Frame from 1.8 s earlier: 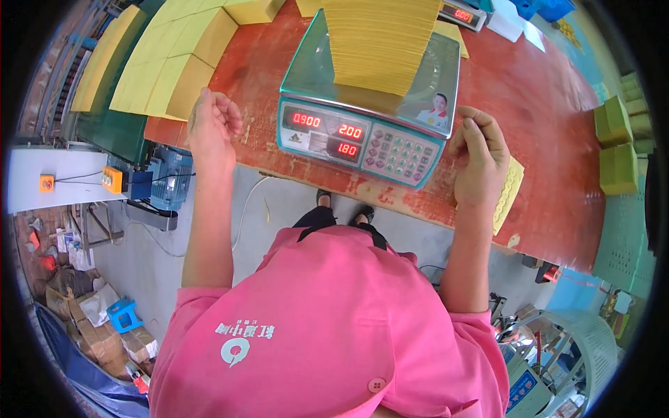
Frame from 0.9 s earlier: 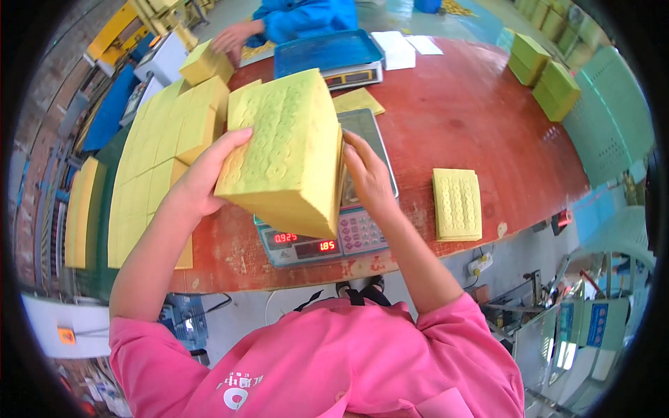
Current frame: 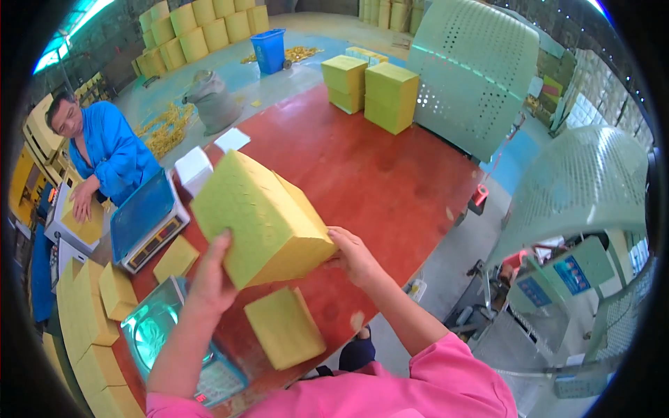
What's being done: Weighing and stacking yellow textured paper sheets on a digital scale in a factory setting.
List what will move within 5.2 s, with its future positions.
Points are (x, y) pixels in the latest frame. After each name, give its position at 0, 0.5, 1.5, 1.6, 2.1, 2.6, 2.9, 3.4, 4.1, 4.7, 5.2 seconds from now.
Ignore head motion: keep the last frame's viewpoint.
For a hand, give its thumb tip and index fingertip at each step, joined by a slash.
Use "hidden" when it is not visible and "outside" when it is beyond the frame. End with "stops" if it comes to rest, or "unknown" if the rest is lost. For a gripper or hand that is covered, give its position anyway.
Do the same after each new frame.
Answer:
tall yellow paper stack: (261, 219) (360, 117) (373, 104) stops
yellow paper block: hidden hidden (98, 315) (98, 315) (98, 315) (108, 312) (110, 318) (146, 395) (143, 403) (158, 352) (158, 352)
yellow paper block: hidden hidden hidden hidden (85, 292) (85, 292) (85, 292) (85, 292) (85, 292) (85, 292) (101, 281)
left hand: (218, 231)/(240, 225) (359, 102)/(346, 118) (200, 280)/(203, 271) (161, 343)/(165, 336) (111, 385)/(111, 381) (103, 294)/(93, 289) (109, 302)/(99, 295) (156, 394)/(131, 375) (139, 412)/(139, 392) (94, 324)/(105, 329) (96, 260)/(91, 256)
right hand: (330, 232)/(318, 232) (379, 154)/(387, 141) (364, 155)/(359, 145) (317, 163)/(306, 149) outside outside/(179, 416) outside/(178, 417) outside outside outside/(149, 414) (183, 417)/(173, 410)

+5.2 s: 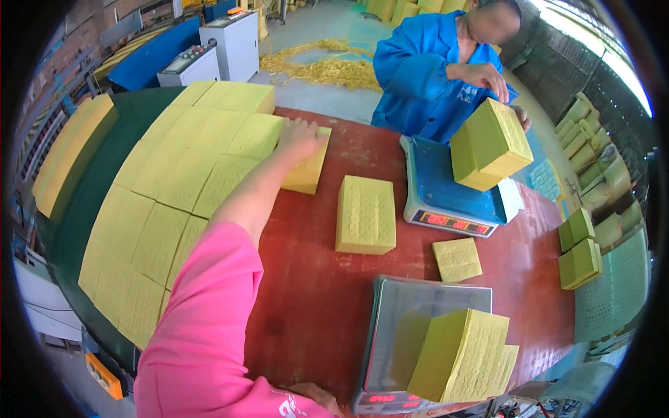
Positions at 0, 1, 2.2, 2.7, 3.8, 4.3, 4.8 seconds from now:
yellow paper block: (460, 355) (460, 355) (460, 355) (460, 355) (460, 355) (435, 357) (431, 342)
yellow paper block: (305, 159) outside outside (506, 332) (497, 347) (489, 314) (483, 306)
left hand: (327, 136)/(317, 122) outside/(330, 416) outside (521, 313)/(508, 297) (515, 340)/(494, 310) (458, 324)/(459, 303) (451, 315)/(455, 289)
right hand: (297, 396)/(292, 385) (309, 407)/(302, 392) outside/(440, 414) (520, 329)/(513, 313) (514, 344)/(508, 329) (508, 318)/(486, 298) (513, 310)/(488, 284)

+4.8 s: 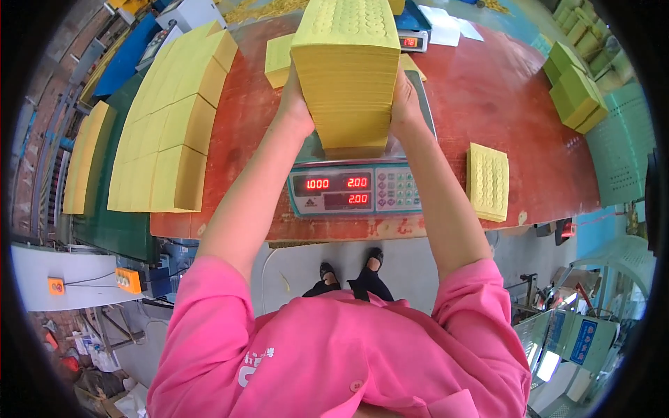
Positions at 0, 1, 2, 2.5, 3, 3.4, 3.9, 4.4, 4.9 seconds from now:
yellow paper block: (347, 50) (352, 65) stops
thin bunch of yellow sheets: hidden hidden hidden (284, 50) (288, 52) (288, 52) (279, 53) (247, 196) (274, 39)
left hand: (298, 53)/(326, 53) (226, 206)/(253, 202) (242, 169)/(261, 163) (289, 73)/(286, 65) (290, 72)/(287, 69) (289, 71)/(287, 69) (276, 72)/(273, 71) (241, 234)/(238, 219) (229, 51)/(239, 51)
right hand: (401, 55)/(378, 53) (391, 248)/(379, 242) (332, 254)/(321, 256) (300, 246)/(297, 241) (302, 244)/(300, 239) (301, 243)/(298, 237) (289, 244)/(289, 236) (261, 206)/(259, 197) (325, 27)/(327, 11)

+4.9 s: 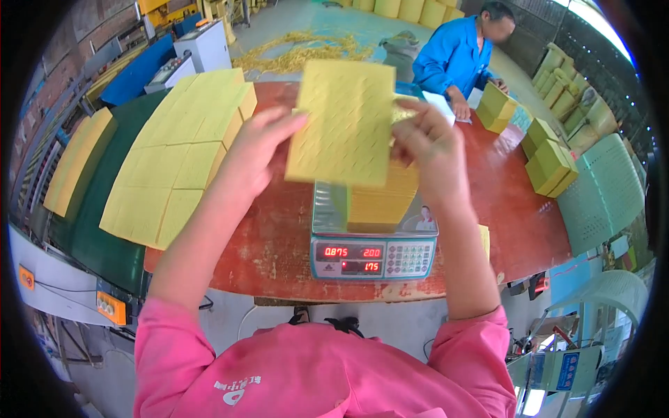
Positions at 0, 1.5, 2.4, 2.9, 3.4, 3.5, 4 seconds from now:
yellow paper block: (397, 172) (397, 172) (397, 172) (397, 172) (397, 172) (397, 172) (375, 146)
thin bunch of yellow sheets: (341, 123) (396, 115) (392, 120) hidden hidden hidden (376, 116)
left hand: (301, 121)/(304, 123) (369, 108)/(359, 118) (360, 108)/(354, 124) (269, 153)/(280, 167) (284, 164)/(296, 177) (287, 161)/(300, 175) (357, 96)/(359, 111)
right hand: (392, 130)/(391, 113) (422, 121)/(423, 109) (421, 124)/(424, 117) (457, 175)/(452, 165) (445, 193)/(437, 184) (445, 194)/(438, 186) (412, 157)/(403, 155)

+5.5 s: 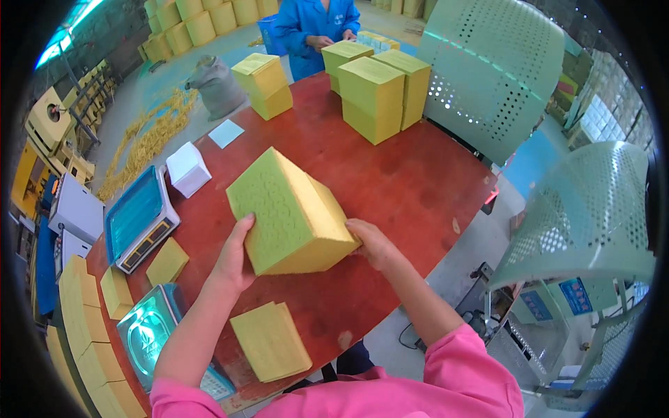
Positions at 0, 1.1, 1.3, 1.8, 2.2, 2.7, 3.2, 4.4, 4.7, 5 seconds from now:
yellow paper block: (326, 222) (354, 129) (353, 134) (361, 120) stops
yellow paper block: (277, 211) (370, 95) (361, 99) (357, 94) stops
yellow paper block: (118, 398) (118, 398) (118, 398) (126, 402) (131, 397) outside (129, 345) (139, 342) stops
yellow paper block: (102, 361) (102, 361) (102, 361) (102, 361) (102, 361) (102, 361) (102, 361) (153, 411) outside outside
left hand: (245, 213)/(267, 212) (335, 96)/(338, 97) (270, 197)/(259, 179) (116, 392)/(114, 389) (129, 395)/(115, 387) outside/(147, 416) (128, 344)/(132, 326) outside/(139, 412) outside outside
right hand: (347, 221)/(336, 225) (365, 159)/(363, 153) (372, 158)/(369, 153) (195, 385)/(187, 385) outside outside (133, 366)/(114, 341) (142, 402)/(139, 389) (152, 416)/(150, 404) outside/(160, 413)

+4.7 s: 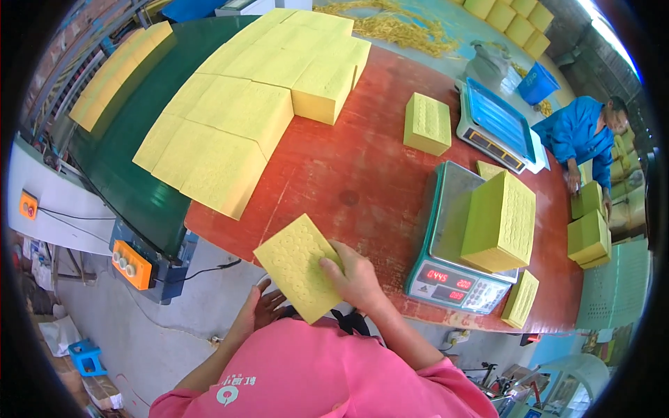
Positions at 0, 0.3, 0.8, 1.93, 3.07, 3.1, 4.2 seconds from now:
yellow paper block: (301, 268) (290, 290) (416, 266) (528, 203) (537, 203) stops
left hand: (255, 285)/(270, 279) (274, 309)/(278, 286) (385, 302)/(397, 270) (548, 196)/(519, 188) (391, 241)/(410, 230) (384, 246)/(406, 237) (406, 260)/(413, 266)
right hand: (325, 263)/(331, 244) (323, 292)/(333, 266) (494, 288)/(474, 258) (539, 217)/(528, 210) (535, 299)/(526, 277) (533, 303)/(523, 282) (470, 331)/(464, 323)

